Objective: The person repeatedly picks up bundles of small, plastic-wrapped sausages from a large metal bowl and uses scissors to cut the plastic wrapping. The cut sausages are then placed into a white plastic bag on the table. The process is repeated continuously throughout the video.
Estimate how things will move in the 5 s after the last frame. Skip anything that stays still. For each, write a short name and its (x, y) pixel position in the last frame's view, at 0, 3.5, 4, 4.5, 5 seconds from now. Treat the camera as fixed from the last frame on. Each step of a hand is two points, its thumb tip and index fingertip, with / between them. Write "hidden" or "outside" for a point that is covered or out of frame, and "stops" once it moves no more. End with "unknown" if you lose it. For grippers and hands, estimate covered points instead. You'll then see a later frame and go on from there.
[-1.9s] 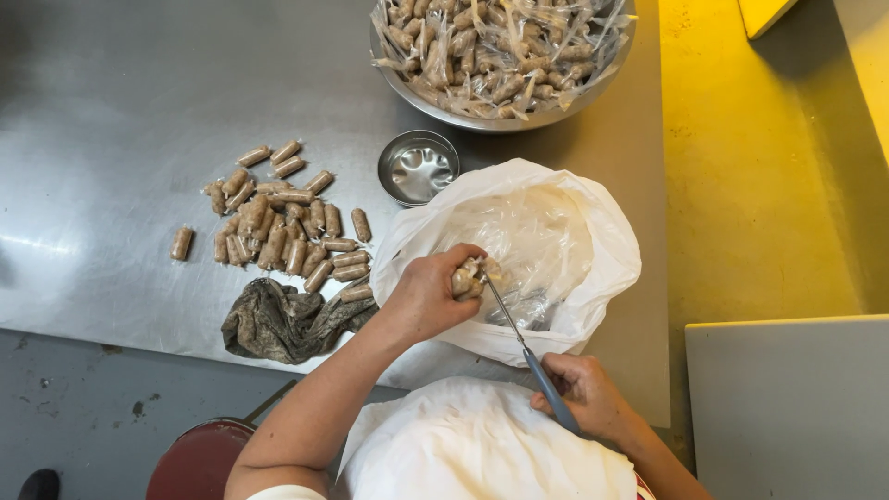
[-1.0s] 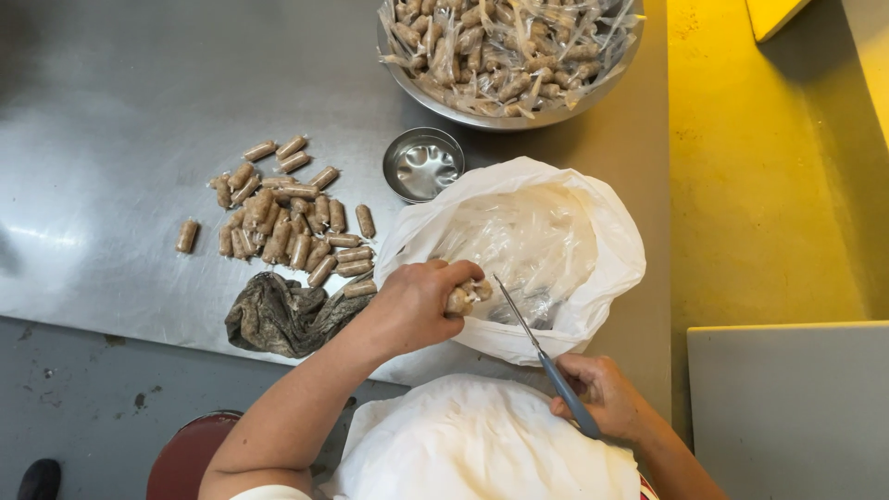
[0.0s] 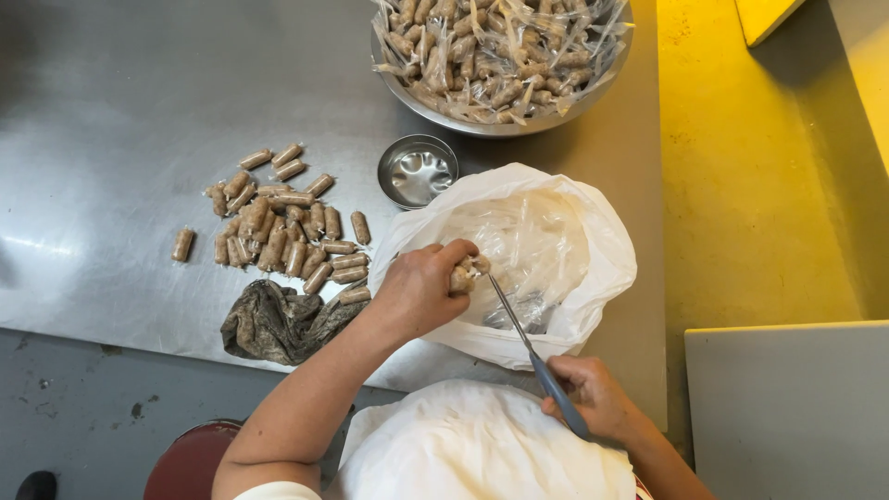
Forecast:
blue-handled scissors: (536, 360) hidden hidden (589, 323) (545, 303)
bundle of plastic-wrapped sausages: hidden (507, 118) outside (542, 63) (467, 78)
left hand: (459, 293)/(475, 256) (514, 130)/(503, 116) (564, 37)/(549, 29) (558, 76)/(546, 72) (467, 62)/(477, 44)

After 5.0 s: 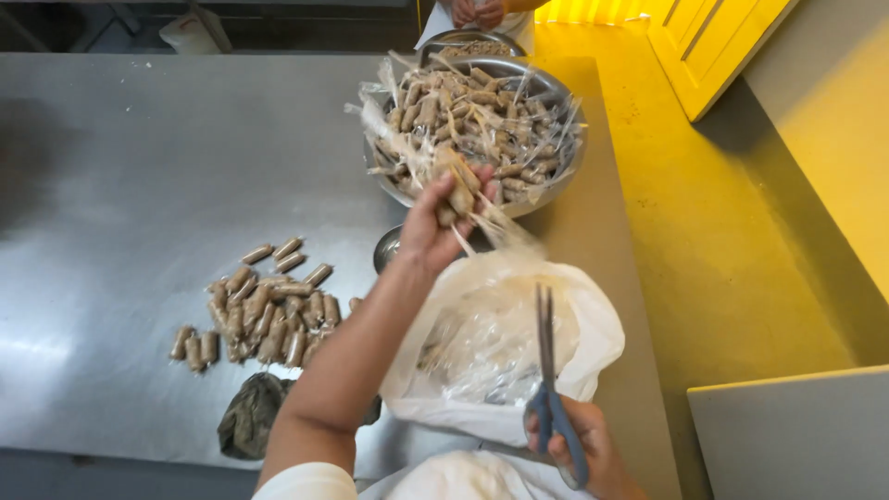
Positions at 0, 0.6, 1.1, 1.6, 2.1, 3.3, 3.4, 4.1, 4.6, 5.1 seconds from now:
blue-handled scissors: (547, 392) (494, 437) (498, 443) (495, 433) (492, 441) (510, 426) (516, 432) (516, 442) (519, 440) (523, 432)
bundle of plastic-wrapped sausages: (457, 190) (443, 320) (438, 327) (447, 339) (446, 327) (441, 320) (452, 319) (474, 357) stops
left hand: (457, 180)/(463, 162) (444, 311)/(427, 288) (428, 314)/(425, 294) (441, 327)/(433, 307) (434, 314)/(436, 298) (471, 324)/(453, 300) (480, 338)/(462, 313) (462, 373)/(480, 339) (458, 375)/(474, 336) (461, 377)/(472, 329)
right hand: (559, 441)/(533, 427) (490, 471)/(495, 484) (488, 485)/(509, 492) (482, 468)/(513, 483) (487, 477)/(492, 485) (502, 454)/(507, 472) (504, 478)/(532, 480) (509, 484)/(533, 492) (508, 480)/(542, 485) (511, 477)/(543, 482)

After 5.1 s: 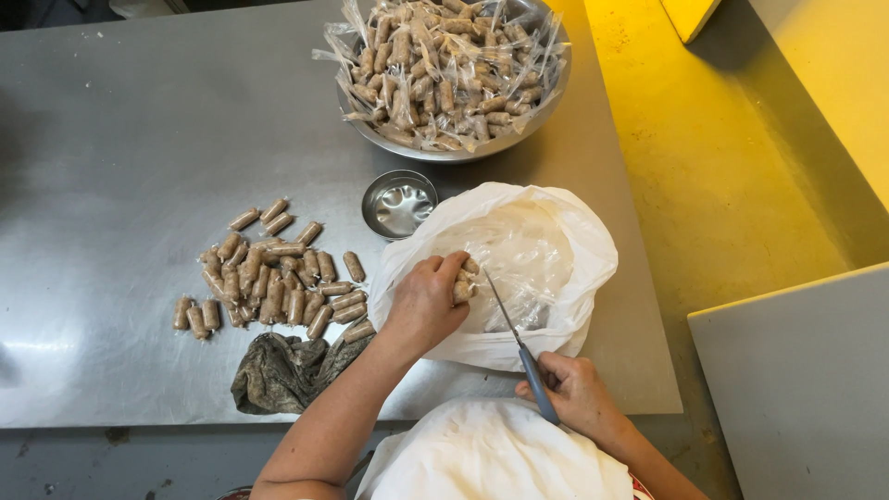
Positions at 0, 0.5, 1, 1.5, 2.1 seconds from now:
blue-handled scissors: (524, 350) (525, 350) (524, 362) (521, 357) (584, 319)
bundle of plastic-wrapped sausages: (464, 281) (468, 292) (454, 276) (464, 282) (230, 258)
left hand: (458, 303)/(464, 256) (456, 302)/(473, 271) (444, 294)/(457, 248) (456, 295)/(468, 257) (253, 263)/(228, 247)
right hand: (516, 391)/(546, 393) (518, 387)/(536, 389) (517, 410)/(551, 399) (517, 396)/(535, 398) (586, 353)/(577, 335)

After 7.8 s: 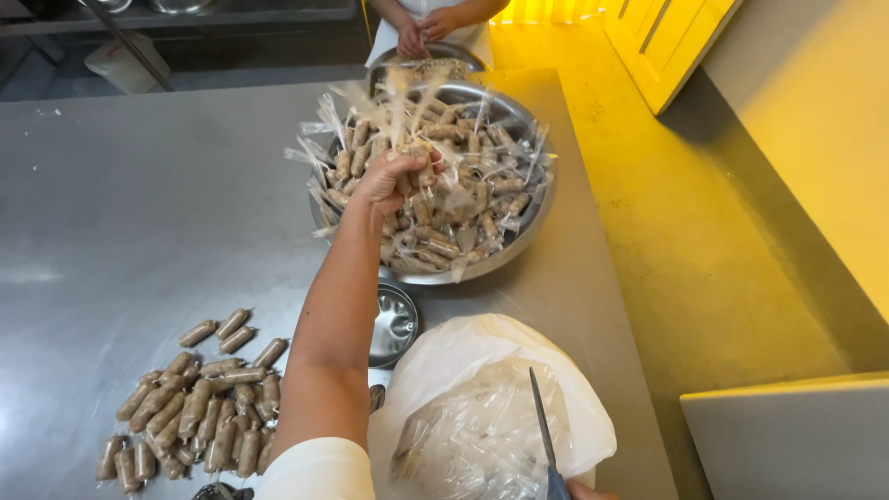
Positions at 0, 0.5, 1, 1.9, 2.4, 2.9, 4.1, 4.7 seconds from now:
blue-handled scissors: hidden hidden (562, 486) outside outside outside outside outside
bundle of plastic-wrapped sausages: (414, 164) (414, 193) (420, 189) (428, 406) (414, 412) (435, 422) (441, 443) (438, 440)
left hand: (429, 160)/(429, 153) (433, 204)/(413, 196) (436, 202)/(429, 194) (409, 395)/(401, 370) (390, 401)/(382, 378) (421, 406)/(410, 386) (431, 428)/(423, 411) (413, 428)/(420, 409)

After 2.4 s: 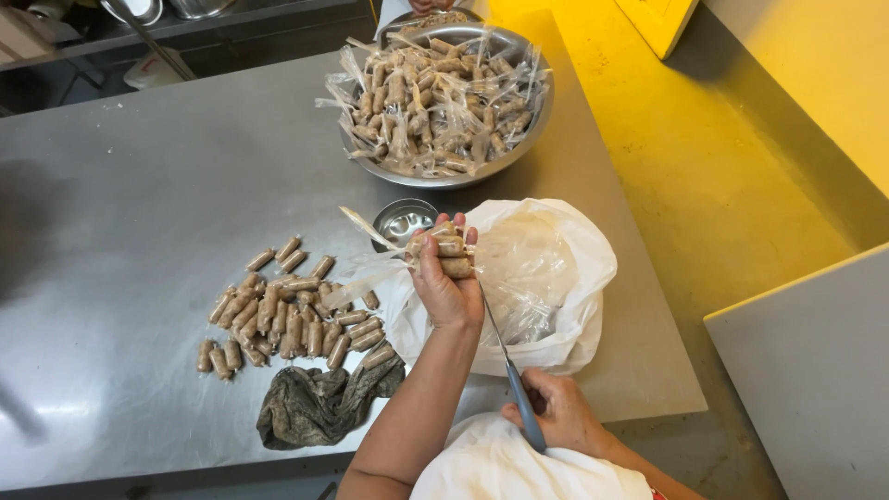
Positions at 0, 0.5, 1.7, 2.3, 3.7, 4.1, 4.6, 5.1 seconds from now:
blue-handled scissors: (511, 368) (514, 357) (521, 355) (514, 358) (526, 351) (552, 326) (582, 356) (576, 384)
bundle of plastic-wrapped sausages: (447, 253) (464, 259) (471, 272) (469, 273) (468, 287) (476, 337) (452, 304) (491, 310)
left hand: (428, 239)/(420, 233) (452, 243)/(442, 236) (462, 257)/(455, 254) (448, 262)/(452, 254) (462, 271)/(454, 263) (504, 351)/(493, 328) (471, 326)/(475, 282) (498, 336)/(499, 273)
right hand: (504, 409)/(527, 407) (511, 389)/(523, 397) (511, 388)/(542, 396) (506, 388)/(531, 397) (532, 379)/(529, 395) (557, 358)/(566, 351) (592, 398)/(614, 392) (583, 430)/(613, 417)

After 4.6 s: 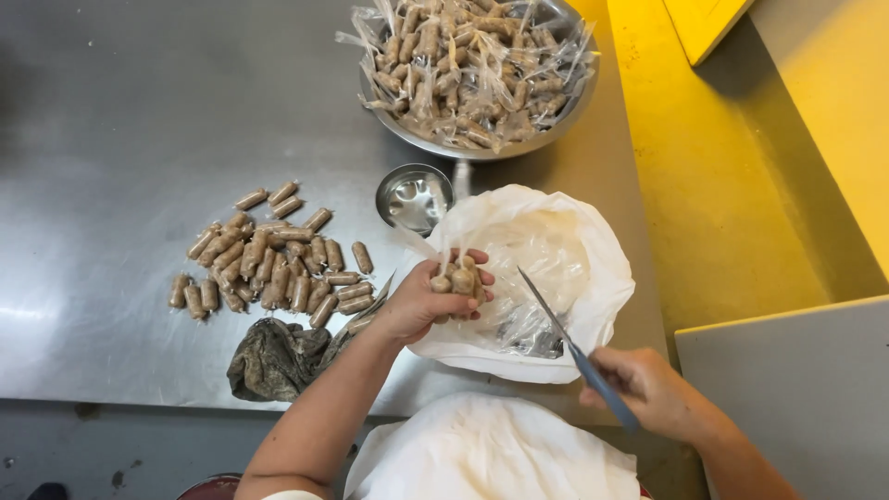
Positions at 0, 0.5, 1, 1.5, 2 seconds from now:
blue-handled scissors: (576, 354) (564, 380) (558, 367) (557, 363) (560, 370)
bundle of plastic-wrapped sausages: (457, 281) (495, 294) (485, 291) (493, 307) (491, 303)
left hand: (474, 307)/(484, 262) (498, 321)/(510, 256) (488, 313)/(493, 265) (497, 327)/(502, 295) (493, 330)/(499, 285)
right hand: (579, 397)/(603, 395) (563, 426)/(595, 418) (555, 409)/(596, 407) (553, 395)/(590, 399) (560, 417)/(594, 409)

